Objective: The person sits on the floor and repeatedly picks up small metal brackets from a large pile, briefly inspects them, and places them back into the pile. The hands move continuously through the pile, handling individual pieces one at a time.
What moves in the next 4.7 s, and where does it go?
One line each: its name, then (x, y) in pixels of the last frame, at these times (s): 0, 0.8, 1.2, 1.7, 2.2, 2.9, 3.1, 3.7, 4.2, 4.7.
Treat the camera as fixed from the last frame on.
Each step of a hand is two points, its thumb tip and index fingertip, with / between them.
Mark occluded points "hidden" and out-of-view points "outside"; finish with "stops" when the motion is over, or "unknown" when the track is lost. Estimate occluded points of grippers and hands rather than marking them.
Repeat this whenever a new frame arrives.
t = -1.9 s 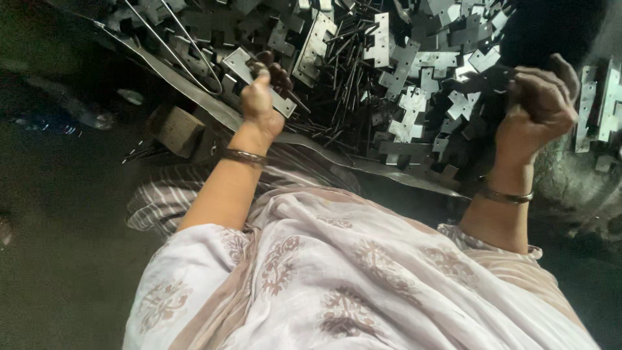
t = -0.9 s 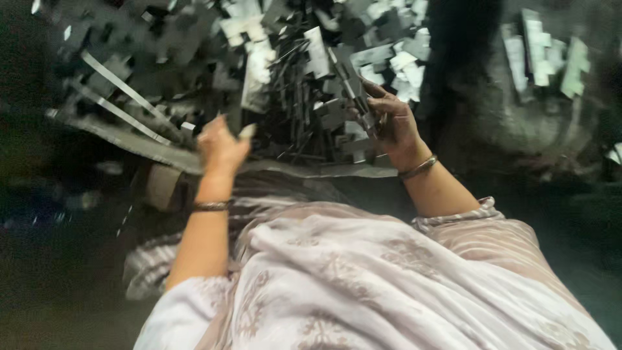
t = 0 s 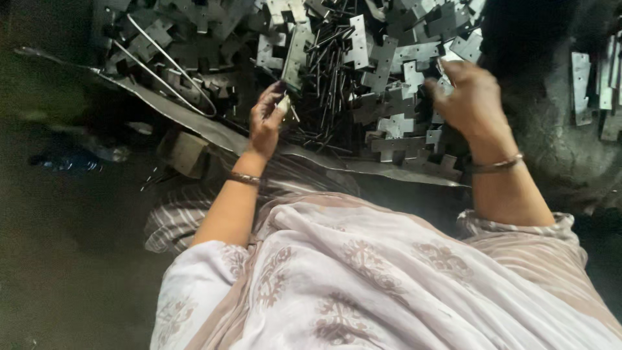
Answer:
notched steel hinge leaf: (284, 89) (302, 132) (277, 113) (284, 117) (364, 113) hidden hidden hidden hidden hidden
tabbed steel hinge leaf: hidden (406, 111) (381, 103) (370, 112) (376, 104) hidden hidden hidden hidden hidden
notched steel hinge leaf: hidden hidden hidden hidden hidden (308, 93) (228, 90) (300, 122) (284, 109) (424, 99)
tabbed steel hinge leaf: hidden hidden hidden hidden hidden hidden hidden (411, 111) (398, 85) (432, 96)
left hand: (282, 102)/(286, 98) (307, 143)/(304, 135) (240, 94)/(271, 94) (294, 107)/(302, 92) (327, 144)/(330, 99) (288, 87)/(286, 80) (196, 73)/(205, 54) (305, 125)/(307, 126) (284, 94)/(295, 80) (312, 119)/(296, 96)
right hand: (429, 85)/(444, 61) (421, 90)/(412, 93) (386, 103)/(387, 81) (365, 111)/(366, 76) (395, 118)/(386, 94) (432, 111)/(436, 79) (419, 108)/(446, 83) (424, 115)/(421, 87) (399, 110)/(403, 84) (443, 108)/(439, 83)

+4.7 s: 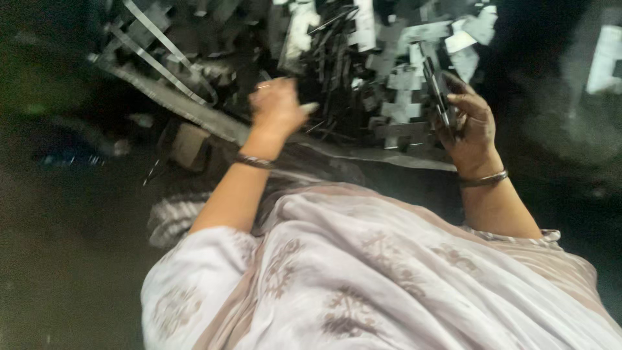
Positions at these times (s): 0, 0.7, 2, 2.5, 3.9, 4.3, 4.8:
notched steel hinge leaf: hidden (298, 97) (318, 93) (429, 85) hidden hidden hidden
tabbed steel hinge leaf: hidden (404, 136) (423, 83) (438, 80) hidden hidden hidden
notched steel hinge leaf: hidden hidden hidden hidden (285, 75) (347, 127) (351, 92)
tabbed steel hinge leaf: hidden hidden hidden hidden (451, 87) (454, 100) (373, 97)
left hand: (320, 113)/(305, 90) (295, 114)/(301, 93) (329, 83)/(340, 76) (287, 69)/(268, 46) (296, 108)/(298, 65) (343, 134)/(357, 131) (358, 82)/(370, 79)
right hand: (454, 100)/(450, 76) (420, 136)/(421, 111) (411, 97)/(417, 72) (446, 97)/(445, 71) (458, 79)/(468, 65) (476, 76)/(474, 73) (384, 110)/(393, 61)

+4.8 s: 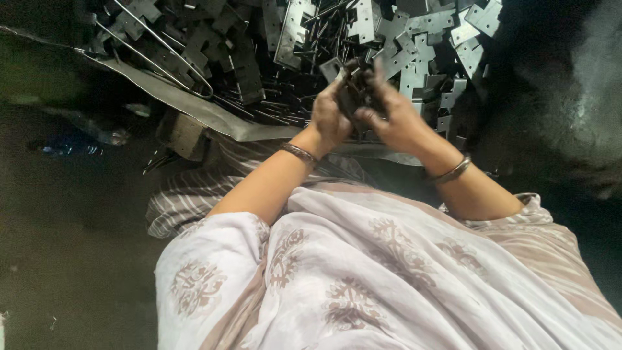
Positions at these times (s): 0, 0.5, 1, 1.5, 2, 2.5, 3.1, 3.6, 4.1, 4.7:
notched steel hinge leaf: hidden hidden hidden (351, 79) (214, 62) (253, 100) (424, 45) hidden hidden hidden
tabbed steel hinge leaf: hidden hidden hidden hidden hidden (360, 89) (429, 43) hidden hidden hidden
notched steel hinge leaf: hidden hidden hidden hidden hidden hidden hidden hidden (241, 51) (306, 93)
left hand: (346, 78)/(359, 74) (347, 93)/(363, 78) (351, 105)/(374, 80) (345, 90)/(350, 73) (227, 97)/(211, 60) (250, 89)/(258, 68) (310, 86)/(292, 71) (258, 88)/(238, 60) (212, 41)/(219, 38) (312, 96)/(318, 88)
right hand: (373, 106)/(380, 55) (619, 66)/outside (448, 63)/(457, 54) (503, 30)/(505, 13) (365, 95)/(366, 82) (349, 94)/(349, 85) (441, 62)/(441, 43) (474, 45)/(487, 19) (370, 75)/outside (385, 42)/(386, 5)

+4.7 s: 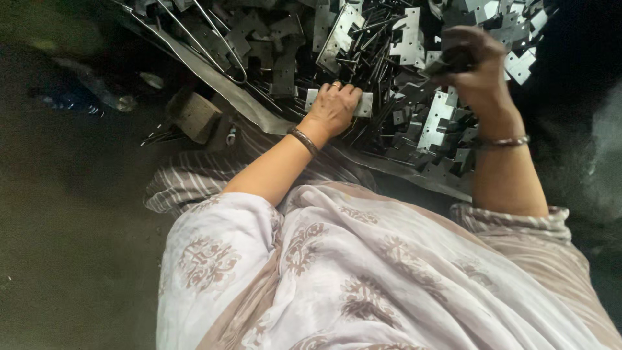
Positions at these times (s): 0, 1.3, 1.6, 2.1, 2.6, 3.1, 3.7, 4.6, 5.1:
notched steel hinge leaf: hidden hidden (298, 78) (280, 31) (341, 74) (299, 78) (363, 117) hidden hidden
tabbed steel hinge leaf: hidden hidden hidden (425, 76) (497, 77) (410, 109) (370, 122) hidden hidden
notched steel hinge leaf: hidden hidden hidden hidden hidden hidden hidden (323, 72) (347, 63)
tabbed steel hinge leaf: hidden hidden hidden hidden hidden hidden hidden (413, 43) (457, 76)
left hand: (345, 106)/(352, 99) (281, 105)/(288, 73) (295, 88)/(299, 62) (262, 24)/(265, 10) (362, 74)/(362, 70) (301, 56)/(309, 52) (375, 97)/(394, 113) (331, 84)/(327, 74) (352, 65)/(359, 50)
right hand: (432, 69)/(441, 36) (595, 116)/outside (429, 79)/(435, 43) (442, 75)/(435, 71) (502, 106)/(511, 79) (416, 127)/(423, 103) (384, 159)/(372, 118) (411, 78)/(417, 49) (447, 85)/(447, 71)

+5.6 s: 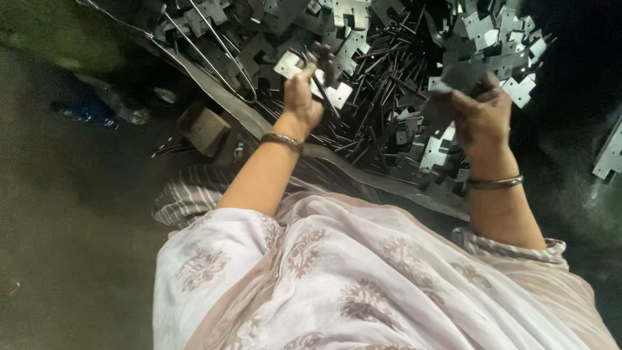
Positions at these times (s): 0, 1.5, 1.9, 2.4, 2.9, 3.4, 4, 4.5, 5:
notched steel hinge leaf: hidden (307, 47) (360, 88) (327, 106) (576, 99) hidden hidden hidden hidden
tabbed steel hinge leaf: hidden hidden (450, 101) (402, 99) (584, 99) hidden hidden hidden hidden
notched steel hinge leaf: hidden hidden hidden hidden hidden (336, 61) (331, 76) (339, 57) (309, 95)
tabbed steel hinge leaf: hidden hidden hidden hidden hidden hidden (424, 89) (518, 76) (474, 119)
left hand: (320, 65)/(330, 56) (335, 49)/(335, 41) (350, 97)/(350, 92) (327, 88)/(341, 78) (345, 92)/(352, 75) (328, 93)/(336, 68) (319, 94)/(320, 68) (363, 95)/(350, 75) (317, 102)/(320, 95)
right hand: (452, 89)/(460, 71) (436, 96)/(433, 77) (484, 103)/(498, 89) (405, 126)/(408, 105) (579, 133)/(579, 116) outside (443, 102)/(454, 91) (568, 82)/(549, 76) (489, 105)/(488, 102)

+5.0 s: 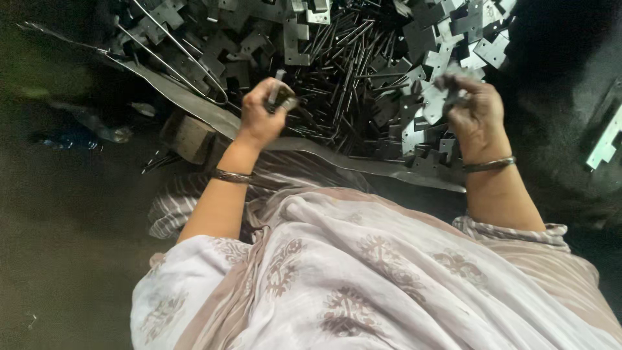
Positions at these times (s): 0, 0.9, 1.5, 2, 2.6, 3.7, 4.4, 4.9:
notched steel hinge leaf: (277, 90) (582, 34) hidden hidden hidden hidden hidden hidden
tabbed steel hinge leaf: (452, 89) (592, 32) hidden hidden hidden hidden hidden hidden
notched steel hinge leaf: hidden hidden hidden (289, 74) (310, 59) (330, 92) (349, 100) (337, 91)
tabbed steel hinge leaf: hidden hidden hidden (410, 128) (417, 118) (341, 101) (361, 101) (357, 97)
left hand: (286, 97)/(288, 89) (301, 63)/(275, 40) (332, 62)/(307, 51) (269, 76)/(265, 72) (304, 69)/(306, 43) (338, 93)/(350, 92) (352, 97)/(361, 83) (346, 96)/(350, 81)
right hand: (465, 73)/(464, 70) (569, 62)/(593, 22) (419, 94)/(426, 73) (420, 135)/(411, 118) (444, 123)/(428, 103) (350, 134)/(343, 105) (356, 113)/(357, 81) (353, 106)/(354, 87)

